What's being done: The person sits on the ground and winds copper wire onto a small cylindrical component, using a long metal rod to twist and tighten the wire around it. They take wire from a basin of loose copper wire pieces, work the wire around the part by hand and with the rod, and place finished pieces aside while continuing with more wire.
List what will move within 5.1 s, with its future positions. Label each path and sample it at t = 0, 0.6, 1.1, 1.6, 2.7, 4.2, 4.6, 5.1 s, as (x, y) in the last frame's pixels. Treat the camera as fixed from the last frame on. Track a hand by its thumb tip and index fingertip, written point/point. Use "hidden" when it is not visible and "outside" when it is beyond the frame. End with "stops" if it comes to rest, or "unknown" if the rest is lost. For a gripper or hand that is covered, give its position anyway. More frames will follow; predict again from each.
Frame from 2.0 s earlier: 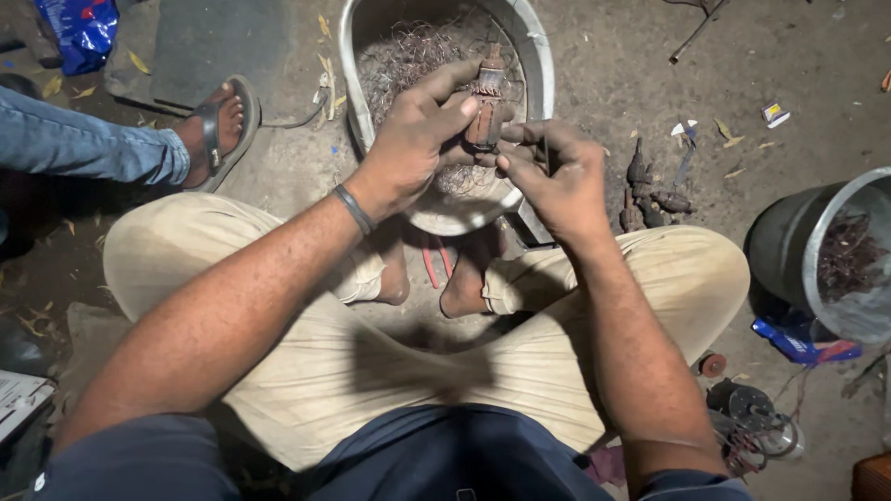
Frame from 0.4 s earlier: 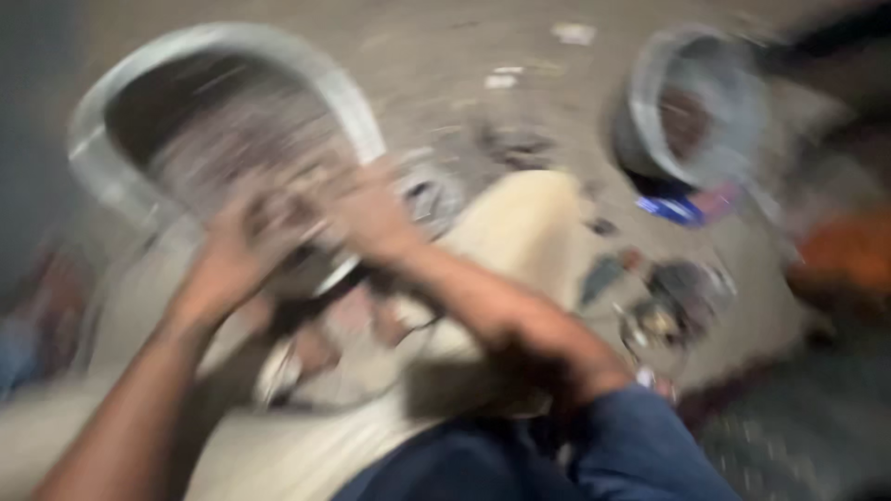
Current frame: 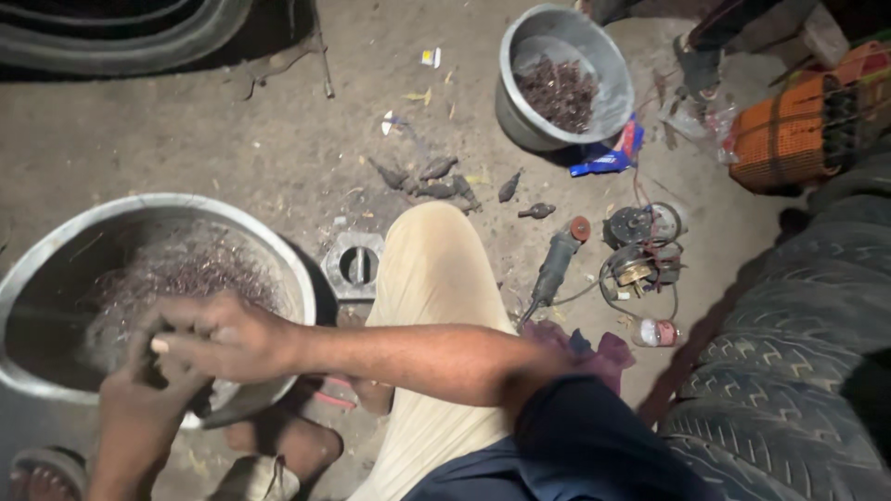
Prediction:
small cylindrical motor armature: (170, 365) (131, 371) (125, 360) (137, 332) (211, 318) (112, 336) (130, 335) (153, 336)
long thin hooked metal rod: hidden hidden hidden hidden (225, 217) (217, 316) (218, 264) (188, 280)
left hand: (199, 371)/(169, 326) (119, 356)/(122, 344) (143, 331)/(137, 326) (157, 330)/(134, 293) (219, 319)/(201, 293) (110, 335)/(106, 299) (111, 339)/(118, 295) (135, 349)/(149, 304)
right hand: (165, 343)/(152, 342) (186, 322)/(178, 302) (218, 334)/(201, 316) (215, 298)/(201, 302) (224, 252)/(217, 260) (217, 329)/(211, 313) (201, 309)/(196, 304) (190, 319)/(191, 314)

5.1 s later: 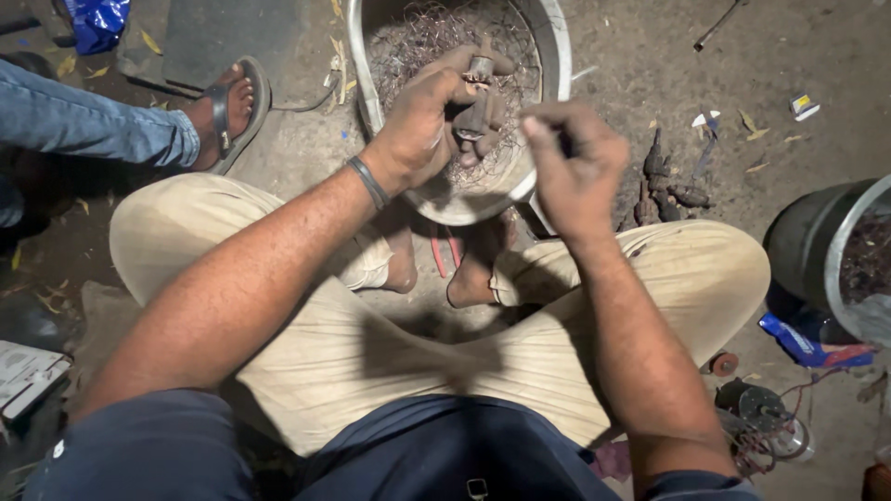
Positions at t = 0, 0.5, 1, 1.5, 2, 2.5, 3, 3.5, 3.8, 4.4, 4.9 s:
small cylindrical motor armature: (476, 97) (476, 99) (467, 86) (499, 109) (505, 115) (504, 110) (498, 106) (496, 101) (508, 101) (502, 107) (484, 102)
long thin hooked metal rod: (568, 95) (583, 109) (597, 123) (610, 137) (620, 142) (632, 157) (578, 191) (582, 169) (611, 176) (610, 180) (598, 174)
left hand: (460, 93)/(501, 72) (457, 91)/(499, 64) (473, 104)/(481, 46) (523, 141)/(521, 81) (512, 136)/(520, 85) (524, 156)/(506, 89) (514, 130)/(516, 76) (512, 130)/(511, 77) (525, 146)/(522, 66) (520, 149)/(504, 64) (511, 141)/(484, 44)
right hand: (527, 122)/(531, 119) (594, 104)/(572, 102) (574, 97)/(539, 105) (564, 112)/(563, 118) (565, 125)/(577, 121) (565, 131)/(593, 135) (532, 137)/(554, 140) (539, 127)/(557, 130) (559, 132)/(584, 138) (551, 141)/(577, 147) (535, 132)/(557, 141)

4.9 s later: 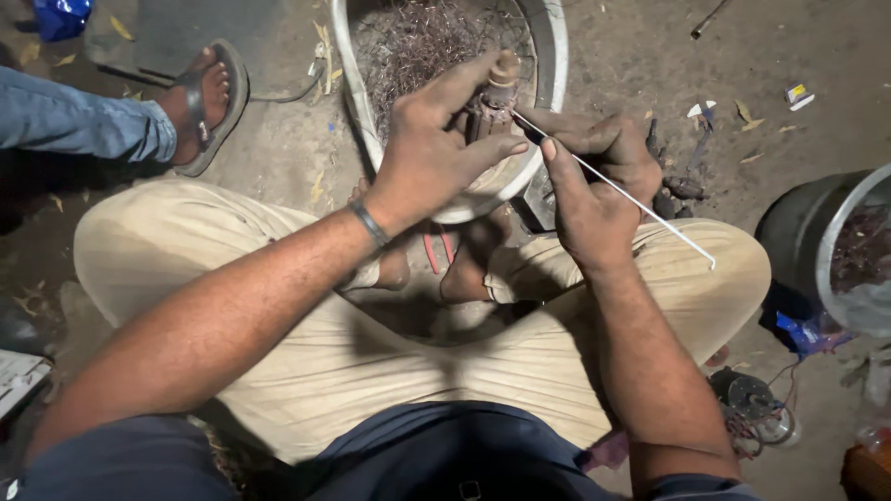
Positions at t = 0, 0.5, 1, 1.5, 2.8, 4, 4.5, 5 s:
small cylindrical motor armature: (494, 109) (494, 104) (498, 105) (518, 120) (517, 101) (509, 112) (509, 116) (504, 122)
long thin hooked metal rod: (614, 186) (582, 188) (570, 173) (596, 155) (560, 213) (666, 182) (661, 189) (637, 206)
left hand: (521, 149)/(496, 47) (516, 137)/(511, 68) (504, 119)/(524, 75) (537, 160)/(542, 91) (495, 134)/(509, 64) (535, 155)/(514, 75) (531, 161)/(510, 81) (520, 157)/(510, 88)
right hand: (548, 140)/(571, 151) (535, 143)/(552, 148) (534, 143)/(551, 142) (539, 132)/(553, 130) (528, 142)/(533, 139) (579, 135)/(601, 149) (574, 146)/(599, 159) (563, 153)/(584, 158)

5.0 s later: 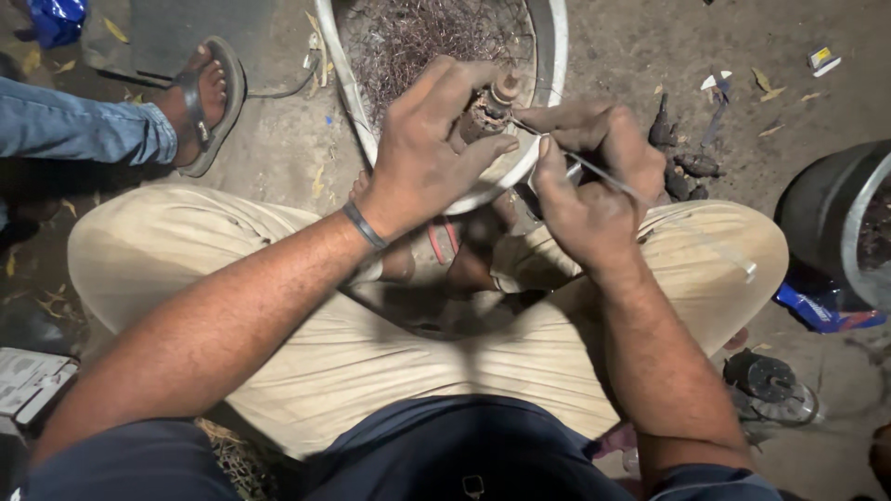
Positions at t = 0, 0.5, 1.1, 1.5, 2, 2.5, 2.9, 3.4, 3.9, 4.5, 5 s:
small cylindrical motor armature: (489, 109) (491, 103) (486, 104) (488, 102) (485, 107) (496, 107) (501, 113) (509, 118) (498, 100) (481, 93) (488, 113)
long thin hooked metal rod: (629, 192) (628, 195) (610, 207) (614, 201) (559, 222) (628, 143) (595, 138) (618, 129) (586, 165) (637, 150) (603, 154)
left hand: (508, 145)/(493, 73) (516, 141)/(486, 69) (507, 134)/(489, 63) (520, 135)/(490, 66) (505, 128)/(482, 76) (521, 155)/(496, 84) (510, 143)/(518, 75) (502, 121)/(519, 101) (492, 98)/(501, 84) (474, 68)/(503, 60) (476, 108)/(509, 89)
right hand: (550, 139)/(572, 144) (549, 141)/(569, 151) (539, 143)/(558, 135) (544, 142)/(568, 149) (523, 149)/(537, 150) (571, 130)/(590, 130) (563, 128)/(563, 134) (595, 117)/(573, 135) (524, 116)/(537, 114) (596, 97)/(593, 97) (556, 119)/(558, 66)

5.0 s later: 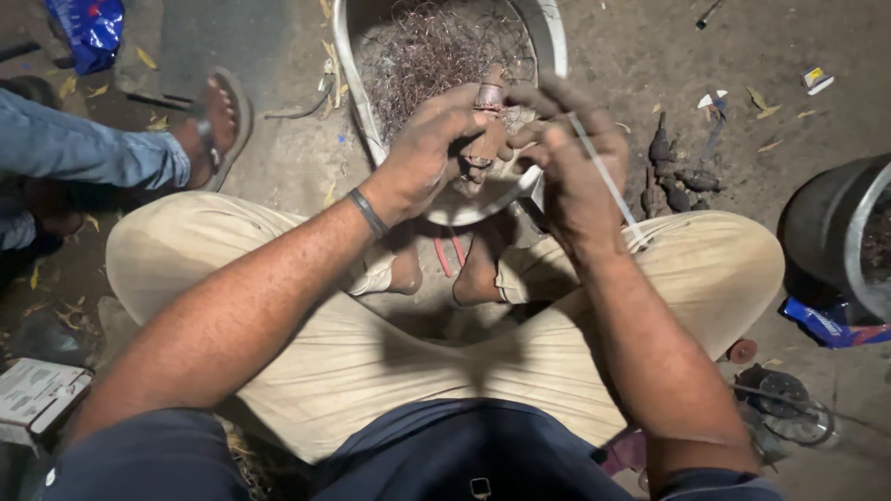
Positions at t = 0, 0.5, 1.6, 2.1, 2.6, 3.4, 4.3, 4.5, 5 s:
small cylindrical motor armature: (486, 125) (502, 124) (476, 95) (516, 139) (526, 132) (475, 100) hidden hidden (452, 77)
long thin hooked metal rod: (596, 161) (611, 164) (614, 163) (653, 153) (660, 152) (674, 150) (452, 113) (449, 128) (549, 198)
left hand: (474, 120)/(505, 103) (515, 158)/(506, 101) (488, 92)/(503, 68) (515, 169)/(521, 114) (532, 153)/(540, 117) (501, 111)/(472, 81) (430, 133)/(430, 133) (444, 148)/(443, 139) (443, 70)/(465, 46)
right hand: (550, 128)/(551, 80) (556, 116)/(550, 107) (550, 114)/(562, 108) (604, 97)/(614, 96) (618, 95)/(624, 91) (599, 91)/(610, 90) (449, 70)/(454, 50) (440, 69)/(440, 60) (511, 152)/(520, 125)

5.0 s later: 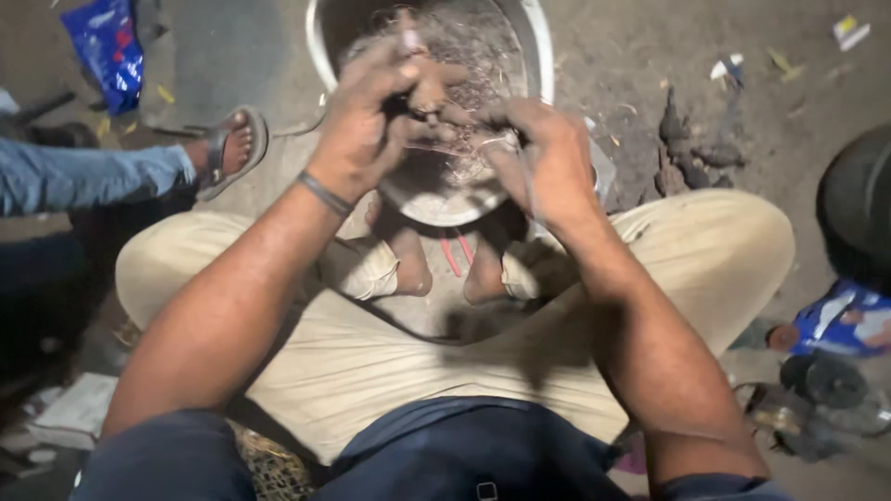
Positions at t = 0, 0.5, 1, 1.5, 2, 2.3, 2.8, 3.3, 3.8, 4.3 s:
small cylindrical motor armature: (420, 72) (468, 115) (441, 54) (430, 71) (415, 75) (425, 86) (457, 81) (478, 94) (469, 105) (463, 107)
long thin hooked metal rod: (530, 181) (606, 108) (598, 110) (592, 111) (564, 144) (542, 123) (593, 117) (622, 123) (607, 139) (556, 192)
left hand: (407, 67)/(432, 41) (485, 138)/(484, 87) (451, 48)/(447, 34) (426, 39)/(424, 61) (388, 66)/(426, 33) (409, 97)/(446, 46) (469, 117)/(461, 56) (481, 134)/(475, 66) (482, 151)/(472, 65) (485, 150)/(461, 80)
right hand: (488, 139)/(493, 112) (562, 83)/(560, 77) (520, 101)/(530, 95) (515, 103)/(519, 95) (506, 113)/(514, 79) (485, 132)/(495, 59) (527, 106)/(512, 95) (537, 108)/(558, 106) (519, 124)/(540, 126) (503, 125)/(514, 127)

